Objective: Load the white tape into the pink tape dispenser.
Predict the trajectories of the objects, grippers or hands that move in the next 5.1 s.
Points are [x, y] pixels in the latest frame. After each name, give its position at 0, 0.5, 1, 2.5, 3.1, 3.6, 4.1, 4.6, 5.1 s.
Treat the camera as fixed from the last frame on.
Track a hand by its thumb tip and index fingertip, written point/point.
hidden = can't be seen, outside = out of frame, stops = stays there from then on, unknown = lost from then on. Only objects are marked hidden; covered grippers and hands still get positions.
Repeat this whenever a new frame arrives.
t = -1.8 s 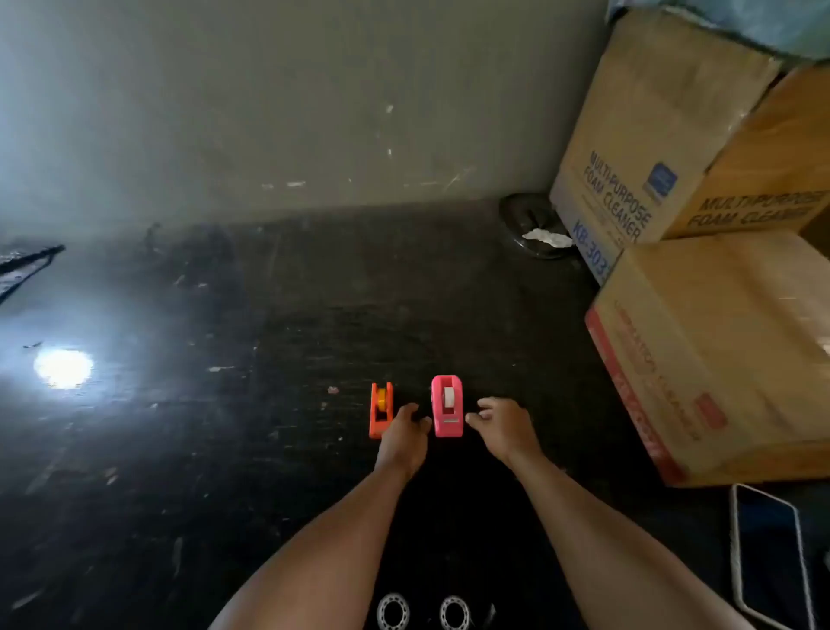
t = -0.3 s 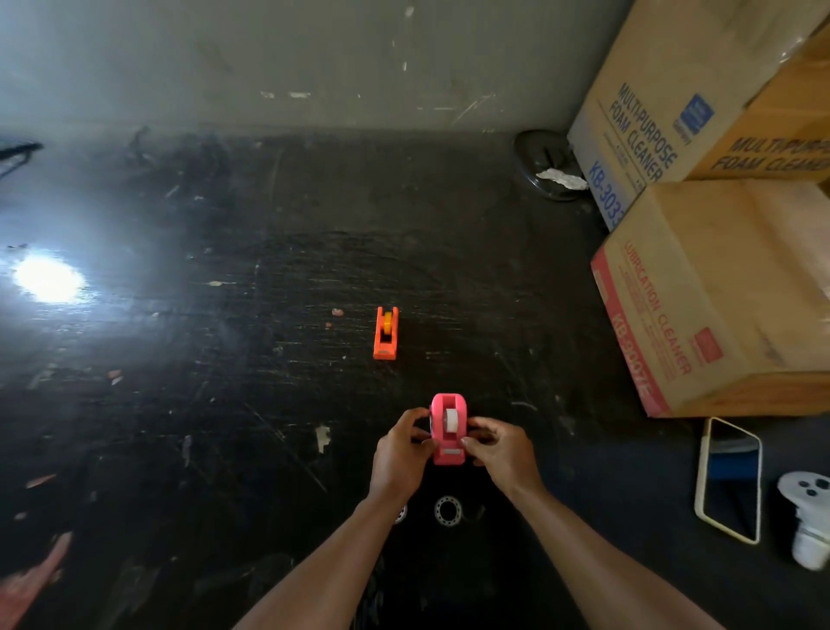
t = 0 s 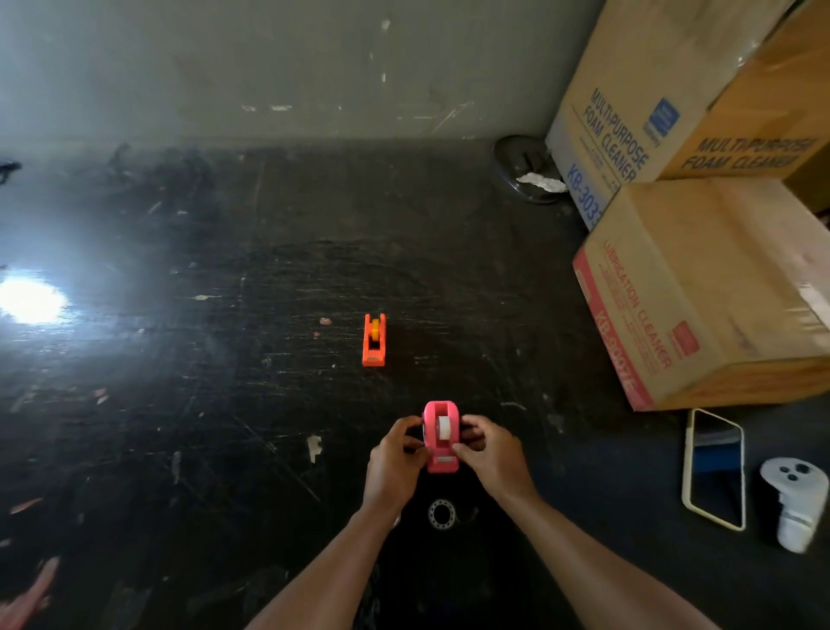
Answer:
white tape roll: [444, 427] [443, 427] [445, 428] [491, 467] [491, 467] hidden hidden hidden hidden
white tape roll: [442, 514] [442, 514] [442, 514] [442, 514] [441, 512] [458, 476] [459, 462] [453, 455] [447, 448]
small clear plastic spindle: hidden hidden hidden [420, 460] [417, 483] [438, 474] [447, 467] [442, 457] hidden
left hand: [427, 448]/[420, 417] [425, 450]/[419, 418] [433, 436]/[438, 424] [407, 464]/[412, 460] [404, 483]/[409, 481] [426, 476]/[434, 472] [441, 465]/[446, 461] [435, 455]/[442, 453] [431, 450]/[440, 446]
right hand: [454, 444]/[458, 416] [441, 433]/[438, 403] [444, 437]/[440, 403] [484, 497]/[505, 462] [432, 526]/[444, 485] [452, 498]/[456, 464] [450, 481]/[455, 442] [447, 472]/[451, 434] [442, 472]/[457, 426]

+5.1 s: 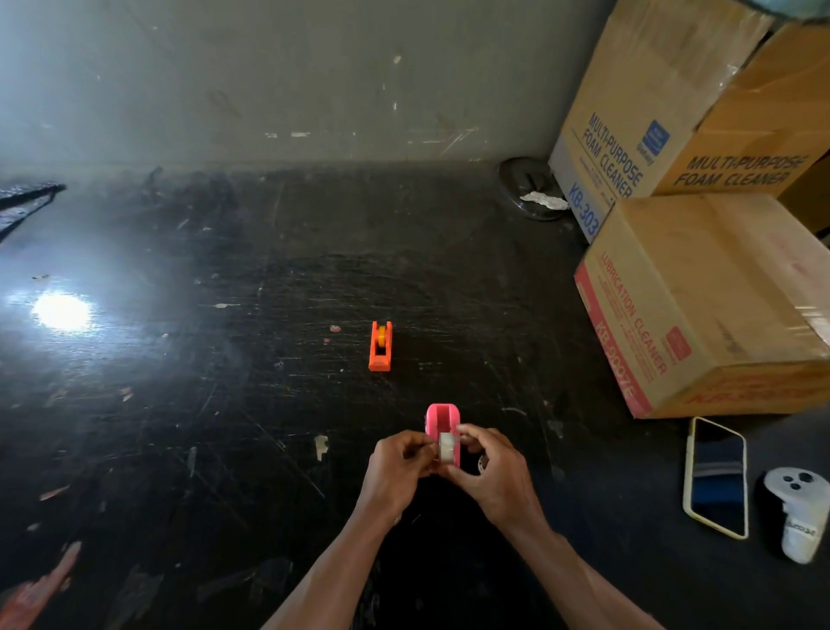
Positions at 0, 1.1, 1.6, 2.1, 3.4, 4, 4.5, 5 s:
white tape roll: [447, 447] [446, 423] stops
left hand: [431, 448]/[440, 444] [432, 424]/[439, 423] [434, 423]/[430, 417] [432, 435]/[435, 411] [433, 437]/[442, 408] [428, 435]/[439, 408] [426, 433]/[438, 406] [384, 408]/[375, 382]
right hand: [441, 467]/[456, 424] [447, 436]/[443, 430] [448, 431]/[446, 421] [446, 416]/[443, 414] [451, 463]/[444, 452] [448, 472]/[447, 471] [446, 487]/[447, 461] [419, 454]/[467, 425]

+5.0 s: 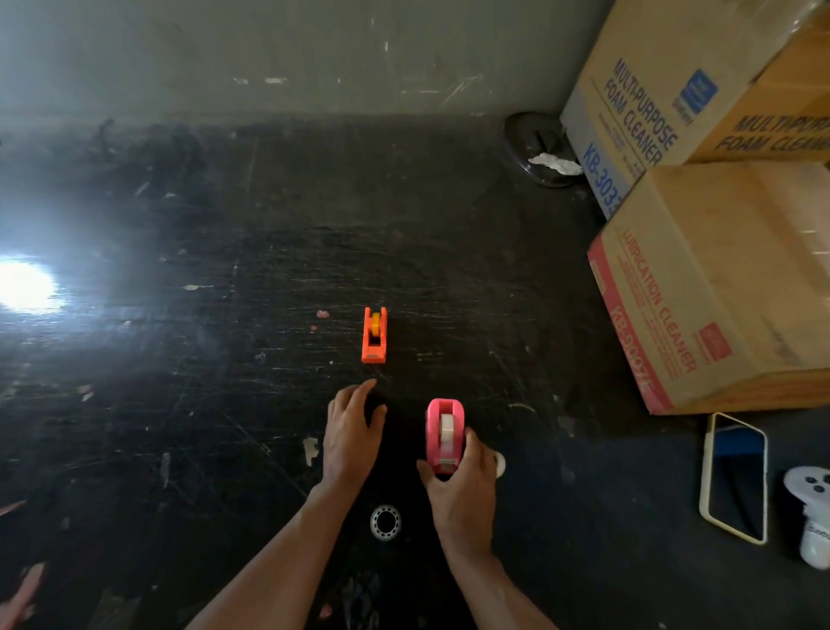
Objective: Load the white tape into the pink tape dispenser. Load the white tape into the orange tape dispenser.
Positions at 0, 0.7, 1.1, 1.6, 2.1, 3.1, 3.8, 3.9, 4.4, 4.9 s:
pink tape dispenser: [445, 435] [445, 423] [450, 397] [449, 318] stops
orange tape dispenser body: [376, 336] [376, 336] [376, 336] [376, 336] [376, 336] [387, 360] [402, 468] [400, 469] [402, 465] [407, 466]
orange dispenser side cover: [366, 335] [366, 335] [366, 335] [366, 335] [366, 335] [376, 357] [387, 467] stops
white tape roll: [446, 426] [448, 415] [453, 389] [451, 311] stops
yellow tape roll: [375, 323] [375, 323] [375, 323] [375, 323] [375, 323] [383, 347] [397, 451] stops
left hand: [380, 407]/[369, 378] [374, 406]/[358, 377] [375, 408]/[357, 379] [377, 411]/[358, 379] [377, 405]/[358, 373] [372, 351]/[371, 338] [384, 466]/[379, 431] [383, 468]/[378, 432] [386, 463]/[382, 432] [390, 467]/[386, 433]
right hand: [419, 460]/[472, 426] [423, 448]/[465, 420] [428, 421]/[467, 398] [427, 337]/[465, 320] [418, 355]/[474, 337] [391, 354]/[392, 349] [407, 466]/[404, 446] [407, 466]/[402, 446] [405, 464]/[401, 445] [411, 466]/[407, 449]

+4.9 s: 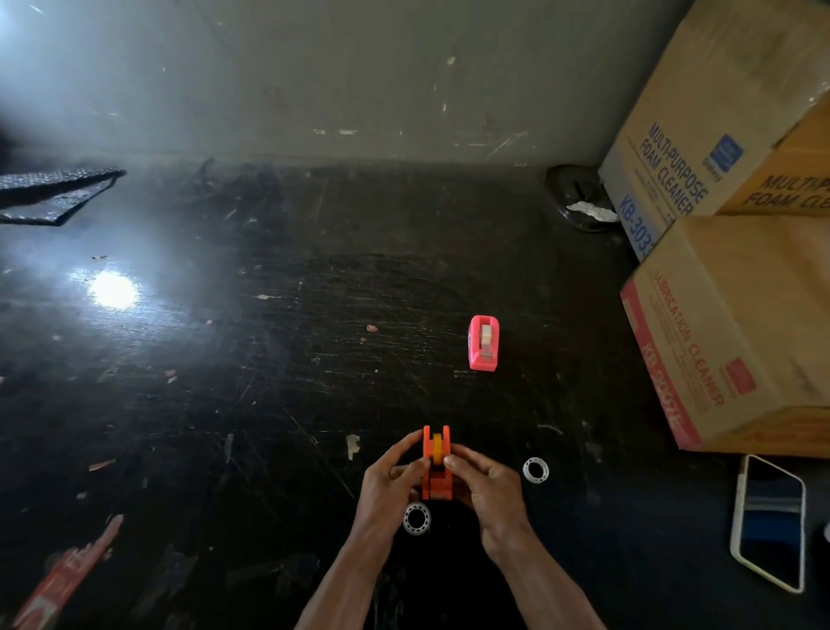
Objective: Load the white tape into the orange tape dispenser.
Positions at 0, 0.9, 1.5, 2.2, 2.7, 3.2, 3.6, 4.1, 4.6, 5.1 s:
orange tape dispenser body: [441, 464] [457, 467] [455, 477] [472, 474] [480, 481] [481, 486] [486, 496] [478, 485] [474, 479] [468, 474]
orange dispenser side cover: [427, 459] [369, 458] stops
white tape roll: [416, 518] [416, 518] [416, 518] [416, 518] [416, 518] [416, 520] [422, 511] [460, 464] [460, 458] [466, 452]
yellow tape roll: [437, 448] [449, 451] [447, 462] [433, 453] [415, 459] stops
left hand: [426, 460]/[424, 431] [371, 459]/[364, 434] [434, 461]/[422, 427] [428, 454]/[431, 433] [423, 461]/[422, 436] [407, 534]/[416, 482] [427, 526]/[428, 484] [460, 482]/[460, 449] [453, 481]/[457, 444] [463, 471]/[460, 429]
right hand: [445, 462]/[442, 447] [458, 463]/[456, 446] [457, 473]/[452, 457] [474, 473]/[472, 458] [482, 479]/[481, 463] [483, 484]/[483, 469] [489, 494]/[489, 477] [481, 482]/[476, 467] [477, 477]/[472, 464] [474, 469]/[467, 458]

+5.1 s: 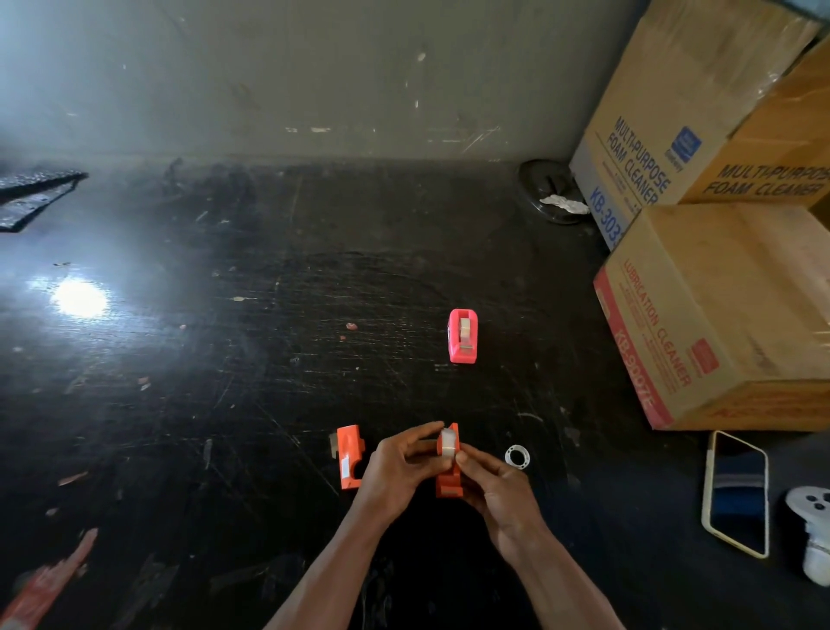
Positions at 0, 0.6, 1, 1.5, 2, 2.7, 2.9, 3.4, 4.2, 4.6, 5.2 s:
orange tape dispenser body: [450, 464] [447, 465] [448, 465] [449, 460] [453, 455] [451, 465] [448, 480] stops
orange dispenser side cover: [350, 456] [349, 456] [353, 452] [401, 440] [433, 451] [436, 460] [436, 475] stops
white tape roll: [447, 443] [443, 447] [444, 447] [445, 442] [450, 437] [449, 448] [448, 464] stops
left hand: [446, 462]/[441, 421] [354, 466]/[335, 433] [352, 463]/[342, 430] [399, 449]/[394, 413] [428, 465]/[429, 424] [434, 476]/[434, 433] [434, 489]/[432, 448] [436, 482]/[438, 448] [439, 477]/[442, 444] [436, 479]/[441, 443] [435, 480]/[450, 446]
right hand: [456, 459]/[449, 449] [449, 460]/[449, 449] [450, 462]/[449, 451] [449, 457]/[449, 443] [460, 449]/[455, 437] [459, 460]/[451, 447] [457, 478]/[450, 466] [461, 476]/[454, 462] [448, 465]/[444, 460] [450, 472]/[446, 466] [460, 505]/[450, 495]

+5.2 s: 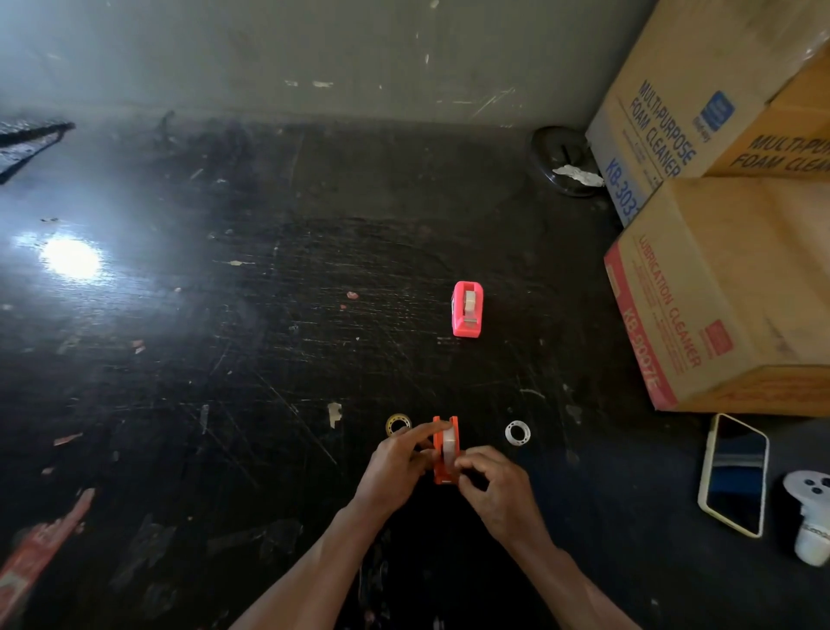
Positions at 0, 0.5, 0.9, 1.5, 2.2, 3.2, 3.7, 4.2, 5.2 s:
orange tape dispenser body: [449, 452] [448, 452] [450, 452] [450, 453] [449, 452] [430, 309] stops
orange dispenser side cover: [437, 448] [437, 449] [438, 449] [438, 451] [437, 450] [420, 307] stops
white tape roll: [517, 433] [517, 433] [517, 433] [517, 433] [517, 433] [517, 433] [517, 433] [517, 433] [483, 389]
white tape roll: [449, 439] [448, 440] [449, 440] [448, 439] [448, 437] [431, 299] stops
yellow tape roll: [398, 425] [398, 425] [398, 425] [398, 425] [398, 425] [398, 425] [398, 425] [398, 425] [422, 379]
left hand: [435, 452]/[451, 420] [432, 452]/[447, 421] [432, 452]/[447, 421] [432, 450]/[443, 416] [389, 418]/[387, 392] [385, 364]/[369, 334] [385, 364]/[368, 335] [398, 433]/[367, 393] [429, 383]/[420, 362]
right hand: [459, 479]/[449, 468] [453, 487]/[445, 475] [455, 507]/[450, 498] [454, 501]/[445, 481] [419, 476]/[468, 446] [410, 322]/[435, 317] [404, 324]/[442, 316] [439, 447]/[473, 424] [475, 395]/[486, 382]

